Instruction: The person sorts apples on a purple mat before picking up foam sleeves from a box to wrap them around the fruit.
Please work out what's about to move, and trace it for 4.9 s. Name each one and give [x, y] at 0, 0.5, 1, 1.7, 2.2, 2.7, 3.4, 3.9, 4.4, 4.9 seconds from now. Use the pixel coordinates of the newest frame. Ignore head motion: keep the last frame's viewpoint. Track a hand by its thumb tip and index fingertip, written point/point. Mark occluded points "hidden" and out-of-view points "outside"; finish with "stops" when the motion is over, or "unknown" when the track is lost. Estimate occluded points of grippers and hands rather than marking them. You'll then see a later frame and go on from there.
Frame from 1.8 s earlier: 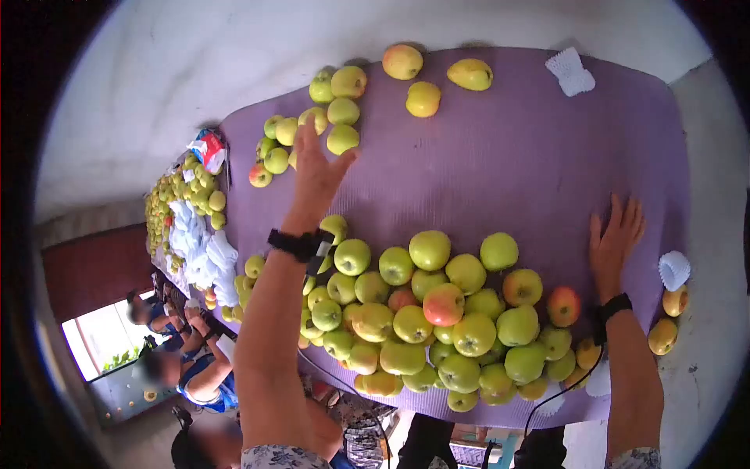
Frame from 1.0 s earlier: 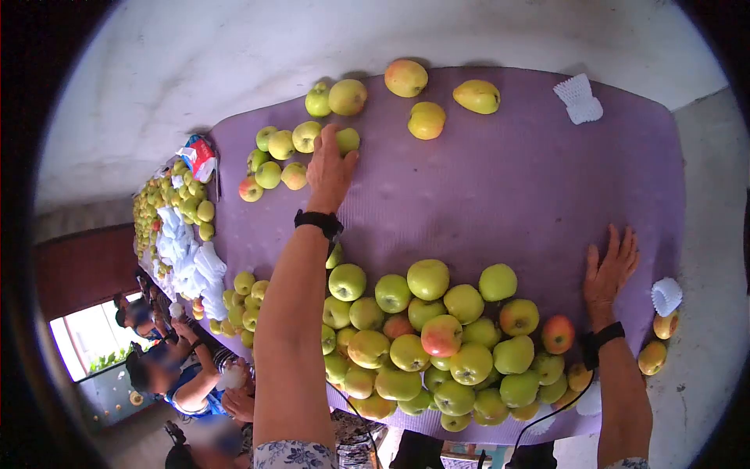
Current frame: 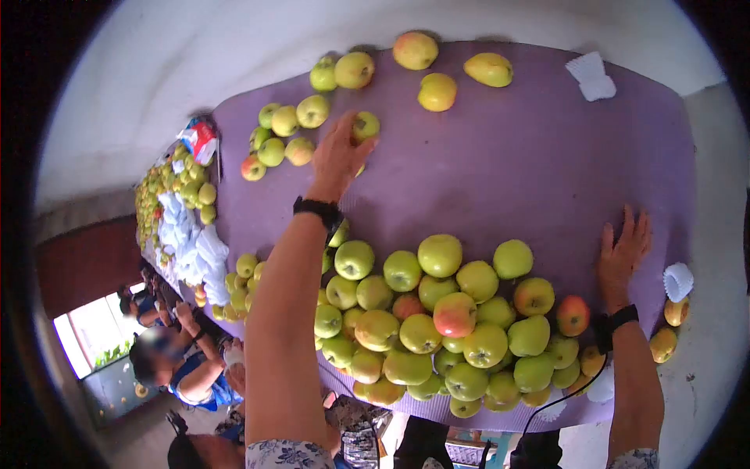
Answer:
green apple: [364, 125] [276, 196] [261, 307] [277, 306] stops
green apple: [357, 169] [270, 241] [279, 339] [291, 343] stops
yellow-orange apple: [437, 91] [437, 91] [437, 91] [437, 91] [437, 91] [437, 91] [451, 123] [430, 150] [365, 201] [357, 231]
left hand: [374, 141]/[355, 118] [280, 210]/[267, 187] [267, 313]/[250, 304] [279, 324]/[262, 312] [262, 339]/[249, 323] [448, 135]/[456, 83] [470, 151]/[450, 102] [443, 186]/[411, 118] [324, 223]/[341, 173] [322, 257]/[332, 207]

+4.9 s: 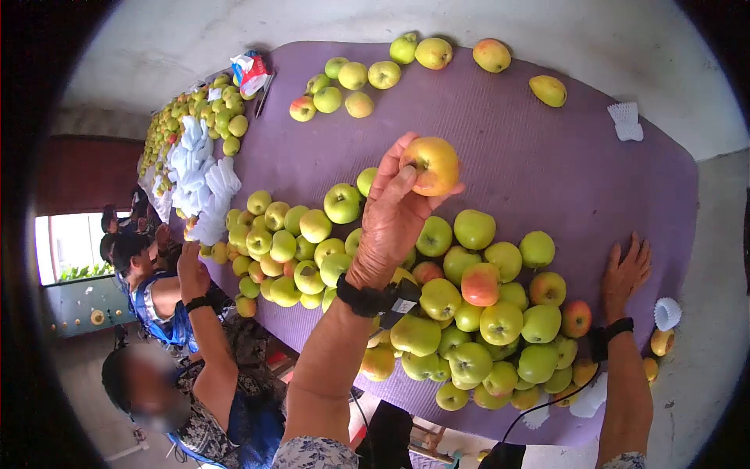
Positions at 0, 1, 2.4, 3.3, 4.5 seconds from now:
yellow-orange apple: [430, 165] [446, 189] [462, 339] stops
oblong yellow apple: [547, 90] [547, 90] [547, 90] hidden [474, 96]
spotted yellow-red apple: [492, 55] [492, 55] [492, 55] [492, 55] [497, 74]
left hand: [407, 165]/[417, 136] [419, 174]/[445, 159] [452, 360]/[483, 333] [570, 118]/[586, 79] [480, 80]/[468, 69]

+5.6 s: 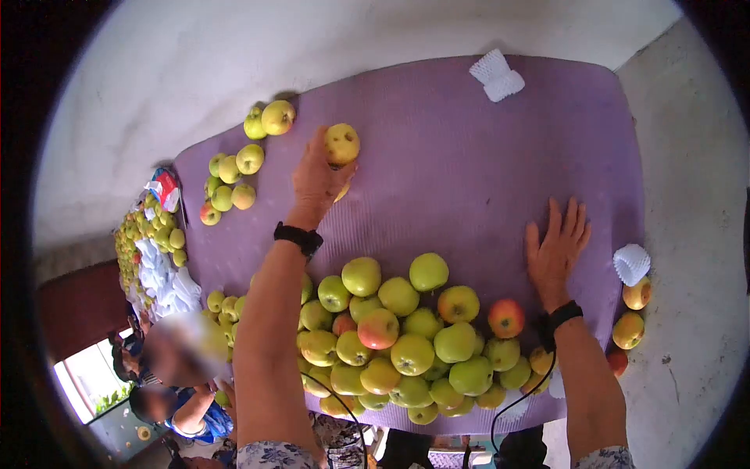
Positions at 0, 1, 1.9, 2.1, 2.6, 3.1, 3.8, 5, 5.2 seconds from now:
oblong yellow apple: [340, 188] [296, 415] [310, 409] stops
spotted yellow-red apple: [341, 143] [268, 394] [293, 385] stops
yellow-green apple: [250, 158] [250, 158] [250, 158] [250, 158] [250, 158] [250, 158] [254, 162] [253, 246] [249, 260]
small yellowish apple: [243, 196] [243, 196] [243, 196] [243, 196] [243, 196] [243, 196] hidden hidden [245, 285]
left hand: [351, 163]/[327, 130] [282, 399]/[257, 390] [303, 390]/[280, 382] [294, 397]/[275, 389] [260, 392]/[238, 379] [237, 221]/[202, 203] [264, 175]/[241, 151] [254, 255]/[251, 247] [250, 268]/[246, 268]

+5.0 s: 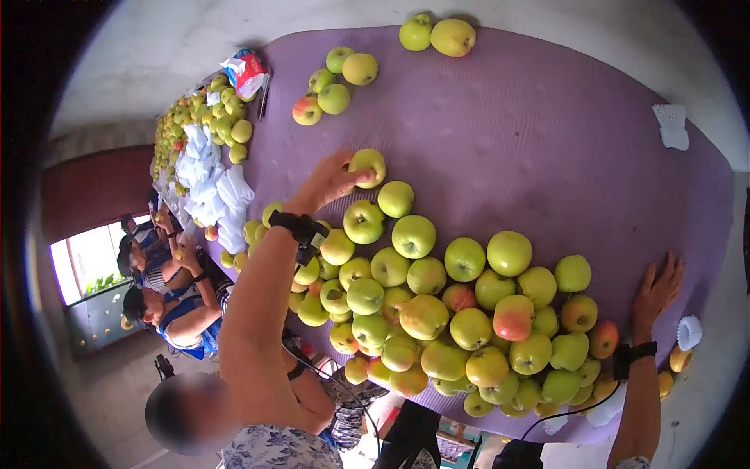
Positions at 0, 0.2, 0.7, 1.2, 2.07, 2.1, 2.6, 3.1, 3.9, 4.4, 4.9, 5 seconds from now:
yellow-green apple: [367, 168] [351, 181] stops
yellow-green apple: [360, 68] [360, 68] [360, 68] [360, 68] [355, 68] [354, 69] [351, 74] [350, 84] [352, 84] [327, 123] [328, 150] [327, 153]
small green apple: [334, 98] [334, 98] [334, 98] hidden hidden hidden [331, 103] [327, 109] [338, 119] [315, 149] [314, 169] [317, 175]
small red-yellow apple: [307, 110] [307, 110] [307, 110] [307, 110] [307, 110] [307, 110] [307, 110] hidden hidden [299, 174] [293, 183] [293, 187]
small green apple: [321, 81] [321, 81] [321, 81] hidden hidden hidden hidden hidden [305, 115] hidden hidden hidden
left hand: [371, 179]/[362, 167] [354, 193]/[342, 190] [357, 180]/[345, 160] [375, 93]/[345, 45] [365, 79]/[348, 57] [364, 80]/[347, 58] [358, 93]/[340, 69] [347, 105]/[333, 89] [369, 91]/[341, 77] [334, 131]/[317, 117] [329, 154]/[317, 149] [327, 156]/[313, 147]

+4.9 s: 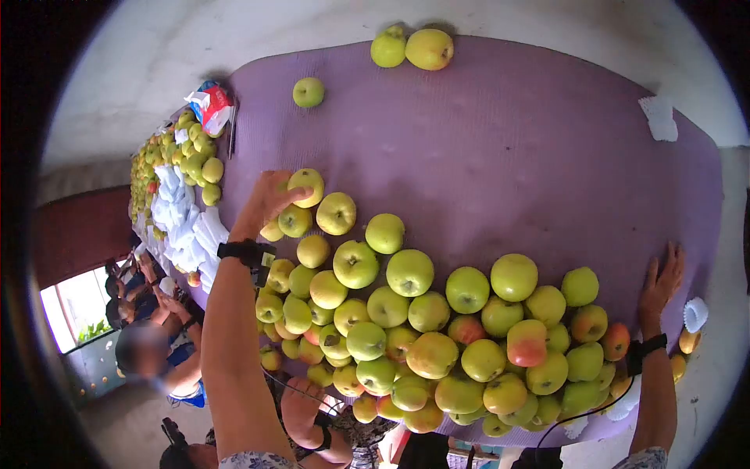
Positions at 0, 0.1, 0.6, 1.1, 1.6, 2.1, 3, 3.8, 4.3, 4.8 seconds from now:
large yellow blushed apple: [429, 49] [429, 49] [429, 49] [429, 49] [406, 106] [398, 126] [415, 184] [419, 195] hidden hidden
green apple: [389, 48] [389, 48] [389, 48] [391, 47] [393, 46] [389, 77] [397, 136] [366, 182] hidden hidden
small green apple: [294, 219] [298, 224] [327, 219] [327, 219] [327, 219] [327, 219] [327, 219] hidden hidden hidden
left hand: [307, 191]/[293, 186] [304, 193]/[289, 184] [315, 201]/[288, 171] [451, 74]/[432, 18] [411, 38]/[387, 16] [400, 90]/[397, 62] [399, 156]/[420, 147] [386, 207]/[388, 173] [381, 298]/[370, 262] [440, 462]/[447, 456]

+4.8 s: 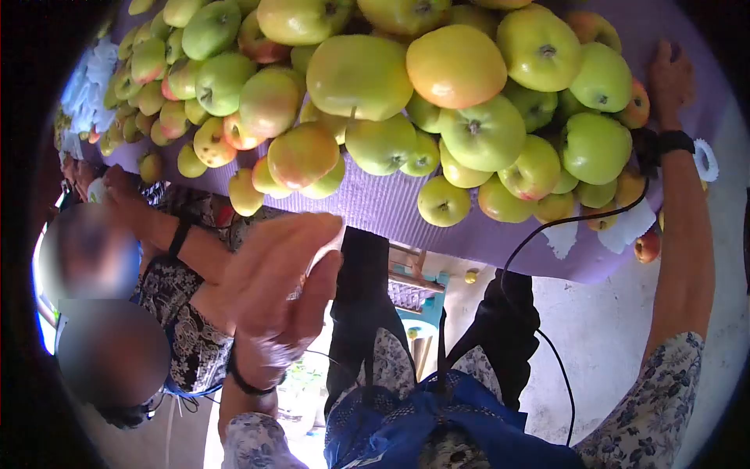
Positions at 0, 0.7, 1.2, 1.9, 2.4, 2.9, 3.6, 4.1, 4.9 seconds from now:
left hand: [323, 247]/[330, 224] [373, 311]/[364, 304] [388, 342]/[375, 335] [397, 354]/[386, 347] [393, 369]/[385, 359] [315, 348]/[312, 342] [373, 337]/[370, 328] [369, 281]/[367, 267] [391, 289]/[389, 278]

